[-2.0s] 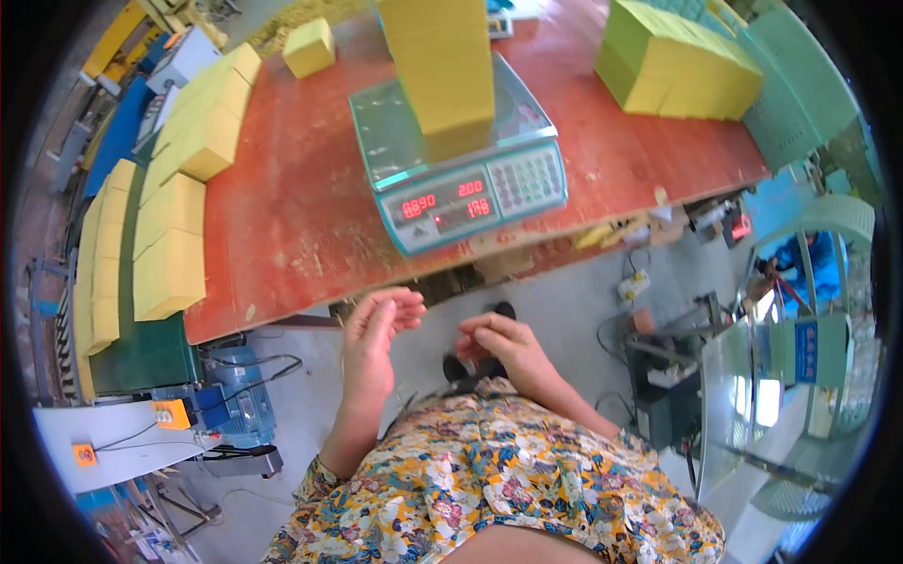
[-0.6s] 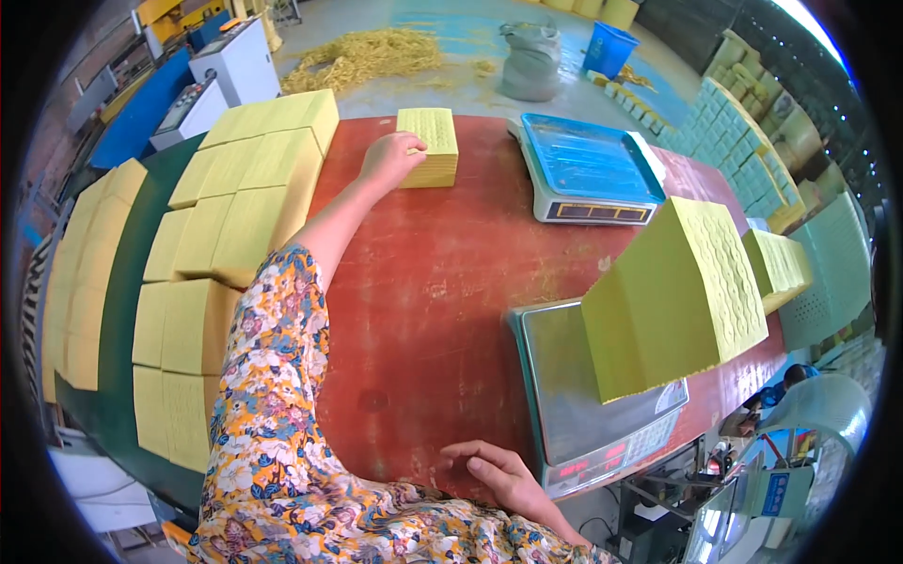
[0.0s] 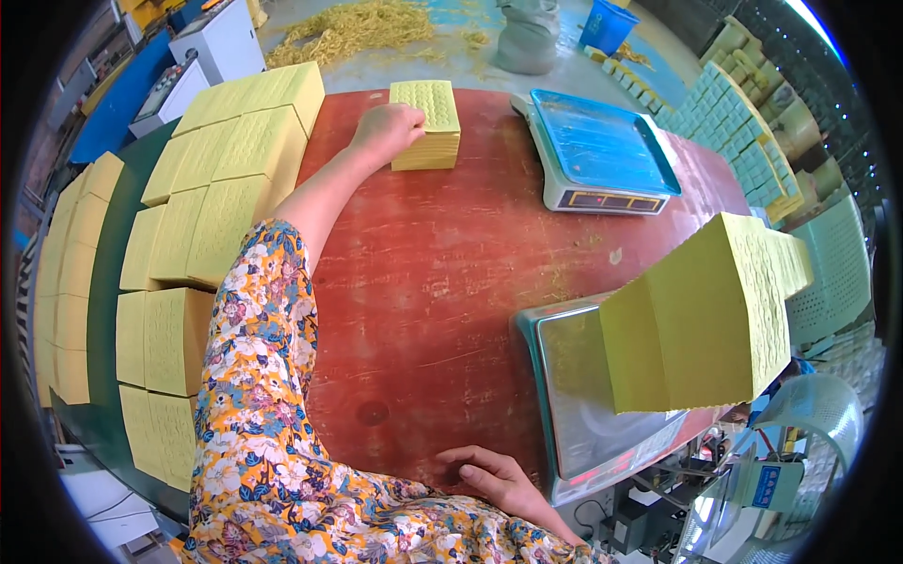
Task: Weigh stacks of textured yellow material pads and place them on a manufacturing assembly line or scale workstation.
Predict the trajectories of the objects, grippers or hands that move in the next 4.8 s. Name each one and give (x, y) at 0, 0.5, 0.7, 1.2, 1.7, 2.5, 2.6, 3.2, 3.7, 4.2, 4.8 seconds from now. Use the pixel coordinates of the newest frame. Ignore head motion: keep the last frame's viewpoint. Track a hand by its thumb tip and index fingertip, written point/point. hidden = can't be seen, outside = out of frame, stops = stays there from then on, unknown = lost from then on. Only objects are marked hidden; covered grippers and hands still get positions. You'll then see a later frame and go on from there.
thin bunch of yellow textured sheets: (425, 107) (429, 119) (433, 307) (454, 504) (800, 346) (739, 265) (736, 259) (749, 297) hidden hidden (761, 283)
left hand: (418, 131)/(412, 129) (419, 158)/(411, 158) (402, 339)/(406, 328) (408, 513)/(414, 505) (799, 359)/(765, 358) (711, 234)/(697, 262) (699, 227)/(680, 253) (492, 562)/(502, 559) outside/(540, 559) (566, 542)/(572, 537) (750, 354)/(757, 343)
right hand: (461, 471)/(440, 459) (479, 474)/(458, 460) (488, 428)/(464, 405) (482, 510)/(466, 489) (810, 357)/(812, 302) (759, 284)/(758, 247) (759, 286)/(759, 248) (709, 434)/(711, 420) (704, 443)/(702, 432) (704, 440)/(702, 430) (673, 454)/(670, 446)

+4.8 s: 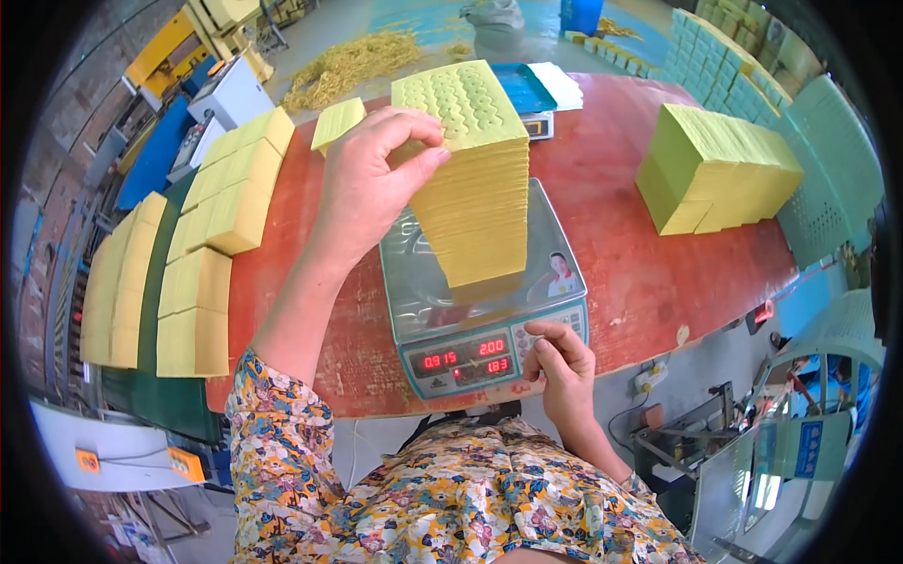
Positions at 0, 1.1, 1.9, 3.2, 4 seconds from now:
thin bunch of yellow textured sheets: (460, 104) (627, 343) (487, 347) (351, 122) (344, 118)
left hand: (433, 153)/(435, 142) (591, 419)/(594, 400) (458, 400)/(463, 376) (329, 128)/(333, 124) (354, 145)/(352, 113)
right hand: (540, 341)/(530, 330) (638, 360)/(641, 331) (528, 368)/(519, 324) (398, 338)/(395, 298) (399, 335)/(391, 299)

